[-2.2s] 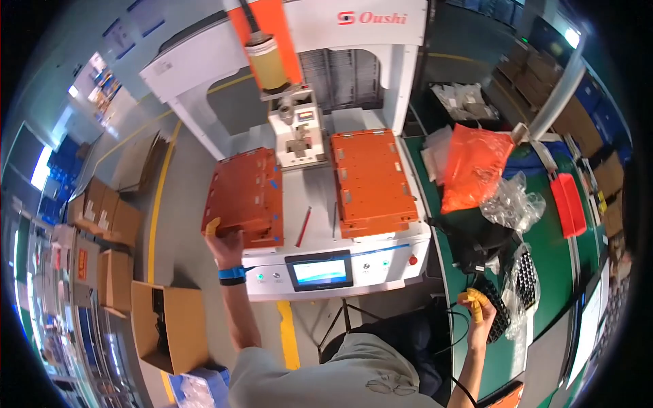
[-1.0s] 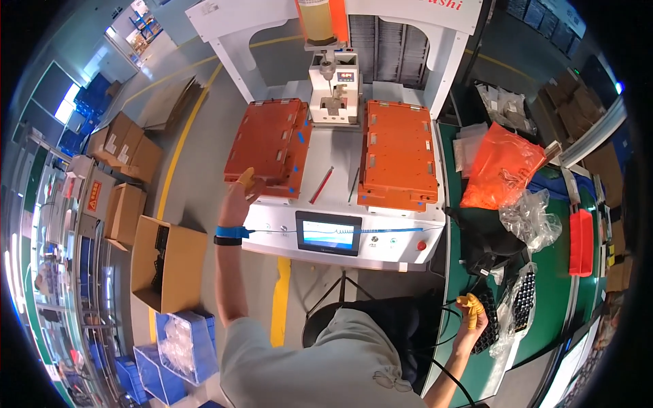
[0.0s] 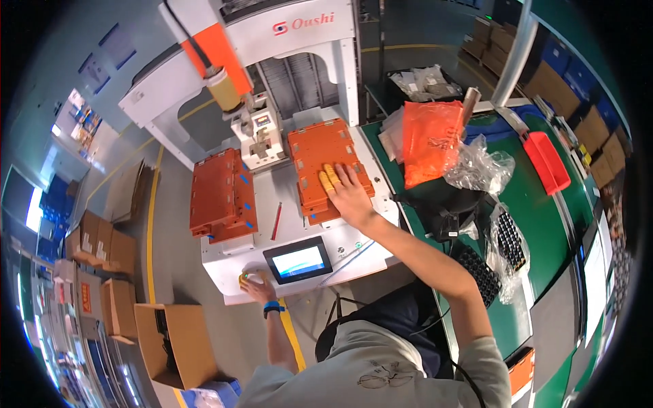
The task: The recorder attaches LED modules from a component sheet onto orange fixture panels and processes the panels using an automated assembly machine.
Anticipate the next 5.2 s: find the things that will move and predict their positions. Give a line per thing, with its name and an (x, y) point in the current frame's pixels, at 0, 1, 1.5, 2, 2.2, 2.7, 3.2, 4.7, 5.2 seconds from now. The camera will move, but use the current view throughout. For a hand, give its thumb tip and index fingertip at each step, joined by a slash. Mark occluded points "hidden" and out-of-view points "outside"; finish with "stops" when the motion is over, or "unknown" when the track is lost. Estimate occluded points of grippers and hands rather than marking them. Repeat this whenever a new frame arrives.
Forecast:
orange hinged fixture panel: (329, 163) (334, 184) (511, 304) (496, 340) (501, 341) (494, 342) (497, 340) (491, 341) (497, 342)
left hand: (260, 271)/(242, 271) (297, 205)/(308, 186) (454, 289)/(475, 287) (472, 334)/(481, 327) (473, 331)/(478, 325) (451, 345)/(460, 331) (455, 343)/(462, 330) (477, 335)/(489, 322) (490, 345)/(510, 321)
right hand: (337, 192)/(328, 170) (323, 220)/(323, 199) (465, 334)/(495, 315) (461, 357)/(484, 340) (472, 362)/(492, 345) (464, 358)/(486, 347) (461, 359)/(486, 347) (543, 323)/(543, 327) (507, 346)/(507, 353)

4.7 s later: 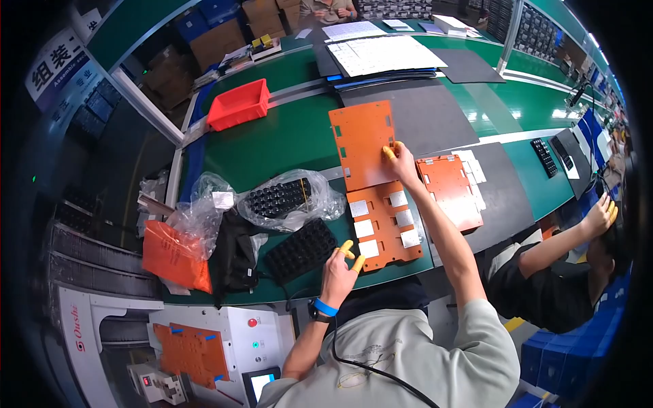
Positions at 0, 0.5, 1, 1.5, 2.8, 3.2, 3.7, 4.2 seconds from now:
pair of white square LED modules: (401, 208) (399, 200) (397, 205) (424, 182) (410, 121) stops
white square LED module: (410, 238) (410, 238) (410, 238) (410, 238) (408, 237) (415, 213) (440, 133) (434, 132)
left hand: (361, 258)/(350, 241) (386, 229)/(363, 204) stops
right hand: (385, 148)/(392, 144) (399, 199)/(409, 197) (403, 195)/(407, 200) (427, 163)/(431, 169) (412, 242)/(423, 240) (422, 207)/(429, 209) (435, 135)/(436, 128) (393, 169)/(399, 170)

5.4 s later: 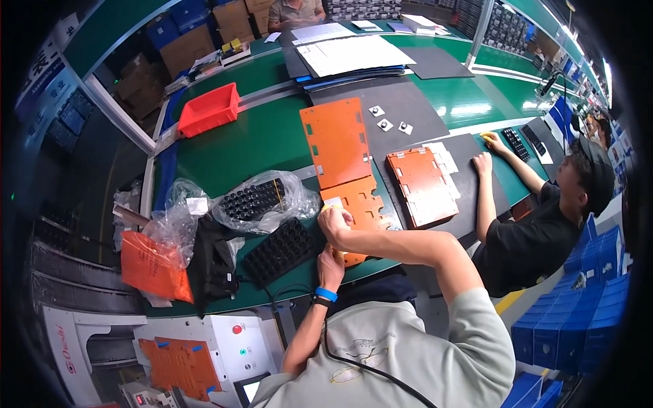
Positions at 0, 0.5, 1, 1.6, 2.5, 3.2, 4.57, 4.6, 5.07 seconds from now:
pair of white square LED modules: (334, 208) (332, 208) (332, 208) (332, 207) (331, 208) (330, 204) (380, 156) (391, 148) (462, 120)
left hand: (338, 247)/(336, 246) (340, 243)/(336, 246) (341, 243)/(336, 245) (336, 244)/(336, 245) (336, 247)/(338, 240) (338, 243)/(340, 233) (341, 243)/(334, 252) (342, 244)/(335, 252) (336, 258)/(332, 264)
right hand: (335, 222)/(339, 220) (331, 216)/(337, 216) (330, 214)/(334, 215) (338, 228)/(341, 218) (336, 223)/(338, 217) (335, 210)/(337, 211) (387, 158)/(387, 161) (400, 150)/(399, 151) (461, 118)/(458, 125)

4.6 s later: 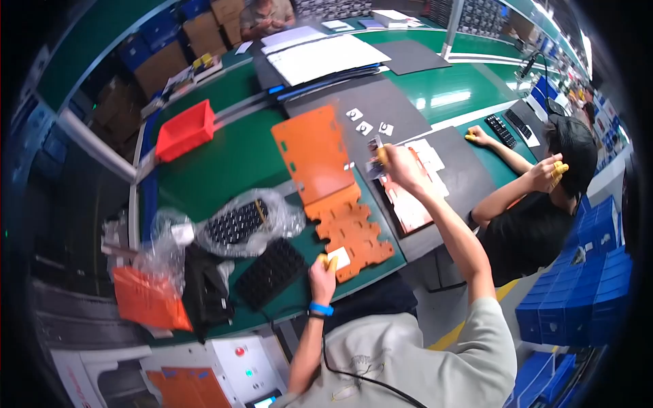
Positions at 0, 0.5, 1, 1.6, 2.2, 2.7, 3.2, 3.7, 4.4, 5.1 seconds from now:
pair of white square LED modules: (374, 157) (447, 117) (436, 106) (476, 96) stops
white square LED module: (339, 258) (339, 258) (339, 258) (339, 258) (339, 260) (341, 259) (343, 242) (358, 232) (436, 91) (469, 106)
left hand: (334, 258)/(328, 266) (330, 272)/(326, 278) (327, 280)/(325, 285) (331, 264)/(327, 273) (328, 259)/(325, 267) (329, 258)/(327, 266) (328, 243)/(329, 251) (347, 244)/(345, 243) (365, 258)/(351, 236) (363, 252)/(353, 227)
right hand: (384, 156)/(384, 157) (445, 112)/(443, 119) (441, 103)/(445, 111) (346, 238)/(354, 240) (346, 238)/(353, 241) (348, 235)/(354, 238) (354, 225)/(352, 236) (365, 230)/(366, 228) (434, 101)/(434, 102) (435, 89)/(436, 89)

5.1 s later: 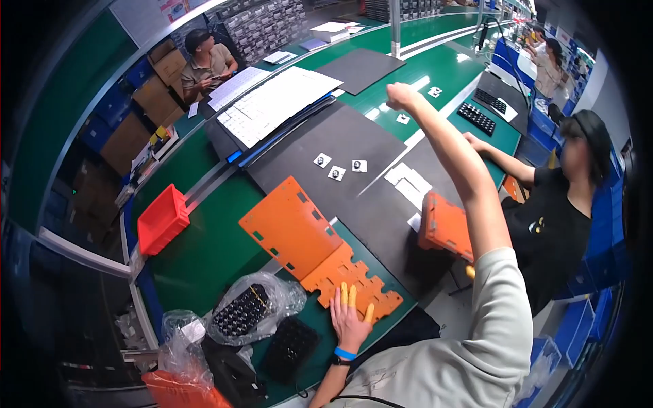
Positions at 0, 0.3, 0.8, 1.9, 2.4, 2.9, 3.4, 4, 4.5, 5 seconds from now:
orange hinged fixture panel: hidden hidden hidden hidden (524, 201) (524, 201) (524, 201) (481, 221) (481, 224) (357, 294)
white square piece: (394, 175) (394, 175) (394, 175) (371, 194) (383, 200) (383, 195) (378, 215) (388, 221) (388, 221) hidden
right hand: (400, 102)/(401, 100) (388, 155)/(395, 141) (397, 184)/(407, 161) (367, 199)/(374, 181) (383, 213)/(378, 203) (384, 196)/(380, 185) (383, 219)/(377, 209) (490, 253)/(477, 239) (481, 263)/(473, 250) (388, 315)/(387, 290)

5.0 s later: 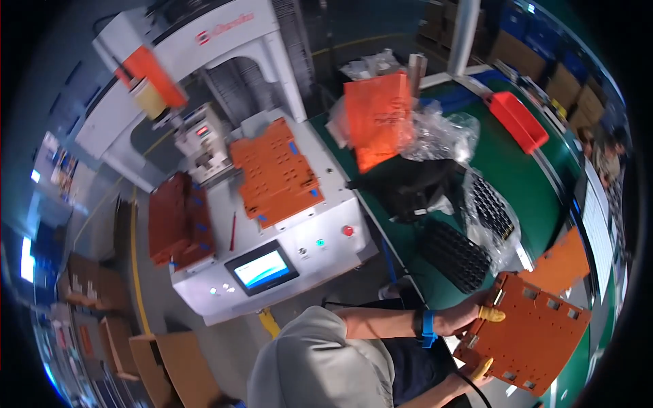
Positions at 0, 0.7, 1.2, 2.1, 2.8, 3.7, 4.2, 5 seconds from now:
orange hinged fixture panel: (173, 217) (173, 217) (173, 217) (176, 218) (178, 216) (176, 214) (174, 211) (293, 230)
orange hinged fixture panel: (524, 333) (328, 246) (280, 174) (241, 154) (246, 162) (259, 156) stops
left hand: (502, 315)/(514, 299) (291, 200)/(307, 193) (167, 250)/(174, 247) (176, 249)/(182, 249) (187, 254)/(192, 247) (173, 242)/(181, 245) (156, 234)/(157, 224) (214, 268)/(229, 269)
right hand: (489, 359)/(500, 355) (433, 262)/(416, 238) (348, 189)/(341, 175) (286, 159)/(280, 169) (293, 185)/(290, 193) (328, 239)/(332, 236) (325, 240)/(329, 238) (339, 306)/(339, 288)

